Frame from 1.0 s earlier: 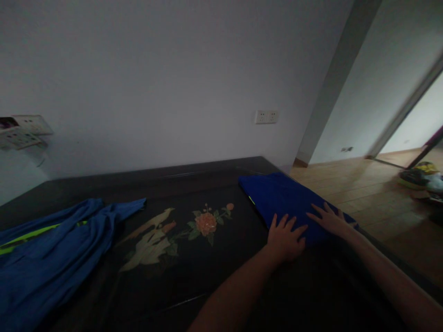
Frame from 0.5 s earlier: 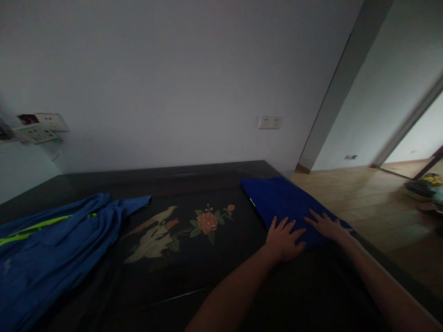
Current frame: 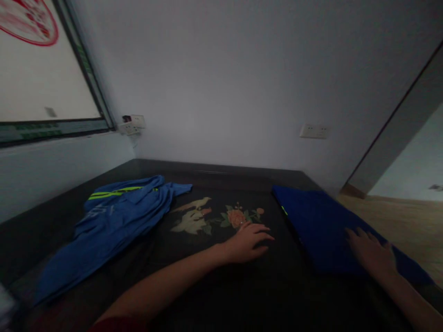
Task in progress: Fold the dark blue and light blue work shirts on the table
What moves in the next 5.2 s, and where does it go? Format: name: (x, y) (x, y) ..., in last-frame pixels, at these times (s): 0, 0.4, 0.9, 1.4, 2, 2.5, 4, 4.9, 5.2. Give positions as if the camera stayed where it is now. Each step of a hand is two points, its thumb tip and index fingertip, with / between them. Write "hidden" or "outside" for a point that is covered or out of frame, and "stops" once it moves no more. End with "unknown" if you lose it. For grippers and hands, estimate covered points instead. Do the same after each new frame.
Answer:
light blue work shirt with neon stripes: (118, 219) (118, 219) (119, 213) (121, 215) (176, 221) (207, 241) (209, 264) (209, 255) (205, 259)
left hand: (267, 252)/(275, 241) (130, 210)/(136, 204) (108, 220)/(98, 212) (115, 221)/(119, 215) (172, 231)/(177, 221) (192, 254)/(202, 245) (136, 299)/(133, 300) (227, 232)/(233, 225) (183, 209)/(186, 201)
right hand: (347, 235)/(343, 232) (229, 222)/(223, 220) (153, 207)/(158, 195) (160, 210)/(156, 202) (225, 223)/(222, 214) (263, 249)/(259, 234) (271, 245)/(268, 238) (256, 226)/(257, 218) (255, 223)/(250, 214)

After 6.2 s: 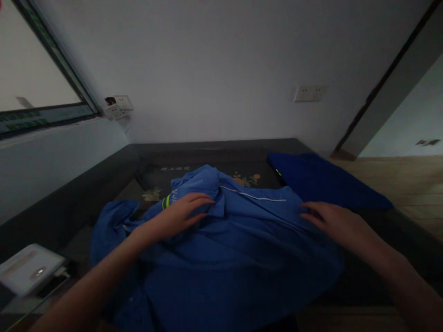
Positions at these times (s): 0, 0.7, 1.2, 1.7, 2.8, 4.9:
light blue work shirt with neon stripes: (218, 247) (207, 231) (207, 225) (205, 234) (242, 220) (225, 216)
left hand: (203, 214)/(212, 201) (192, 193)/(195, 181) (133, 177)/(122, 171) (198, 193)/(203, 178) (263, 158)/(267, 152) (169, 151)/(165, 148)
right hand: (295, 210)/(292, 206) (235, 181)/(233, 178) (290, 159)/(287, 155) (284, 194)/(278, 181) (357, 269)/(326, 241) (287, 148)/(286, 143)

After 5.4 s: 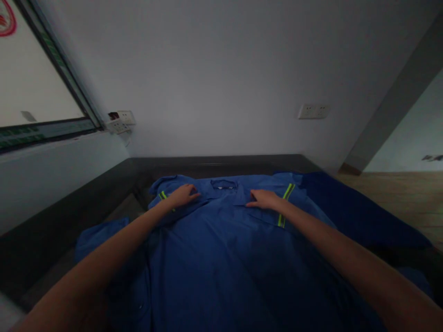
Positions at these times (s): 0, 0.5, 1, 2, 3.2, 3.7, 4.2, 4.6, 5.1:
light blue work shirt with neon stripes: (221, 251) (227, 262) (230, 262) (222, 228) (223, 251) (221, 256) (241, 258) (244, 261) (242, 267)
left hand: (197, 194)/(194, 192) (195, 215)/(195, 216) (196, 204)/(202, 197) (200, 162)/(200, 164) (147, 241)/(136, 240) (111, 261)/(122, 249) outside outside/(114, 314) outside/(122, 312)
right hand: (248, 203)/(252, 197) (259, 219)/(262, 220) (259, 209)/(254, 202) (253, 162)/(255, 163) (207, 197)/(200, 196) (209, 191)/(204, 191) (232, 189)/(223, 187) (228, 202)/(229, 194) (222, 273)/(210, 255)

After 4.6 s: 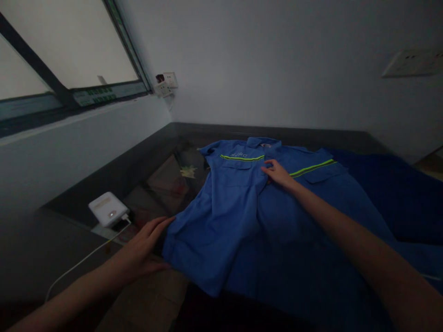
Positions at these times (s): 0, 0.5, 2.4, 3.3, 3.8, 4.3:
light blue work shirt with neon stripes: (270, 217) (269, 219) (261, 202) (261, 198) (254, 196) (249, 189)
left hand: (169, 259)/(175, 219) (173, 238)/(179, 221) unknown
right hand: (261, 168)/(262, 162) (252, 216)/(241, 203) (247, 139)/(251, 134) (253, 135)/(256, 135) (209, 152)/(208, 147) (207, 124)/(207, 127)

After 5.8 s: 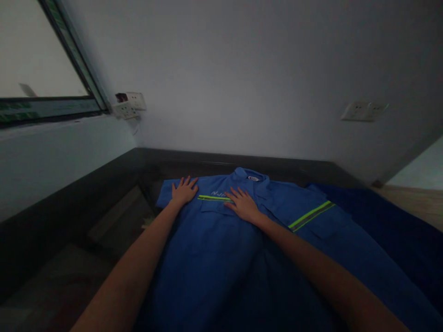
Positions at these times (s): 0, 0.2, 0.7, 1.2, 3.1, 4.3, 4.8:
light blue work shirt with neon stripes: (246, 254) (245, 253) (242, 263) (243, 275) (251, 260) (277, 295) (239, 267)
left hand: (197, 186)/(197, 179) (196, 185)/(194, 177) (196, 184)/(194, 177) (195, 183)/(193, 177) (210, 186)/(206, 181) (267, 177)/(264, 177) (249, 174)/(245, 173)

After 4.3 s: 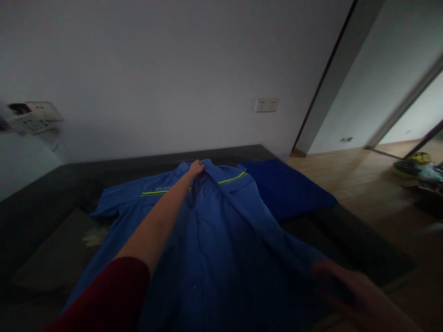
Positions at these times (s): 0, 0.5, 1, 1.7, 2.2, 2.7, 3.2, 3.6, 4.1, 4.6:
light blue work shirt with neon stripes: (204, 242) (193, 242) (193, 245) (192, 242) (190, 230) (192, 222) stops
left hand: (205, 166)/(204, 166) (191, 166)/(188, 166) (195, 173)/(194, 163) (233, 180)/(230, 174) (231, 178)/(230, 171) (213, 186)/(212, 180) stops

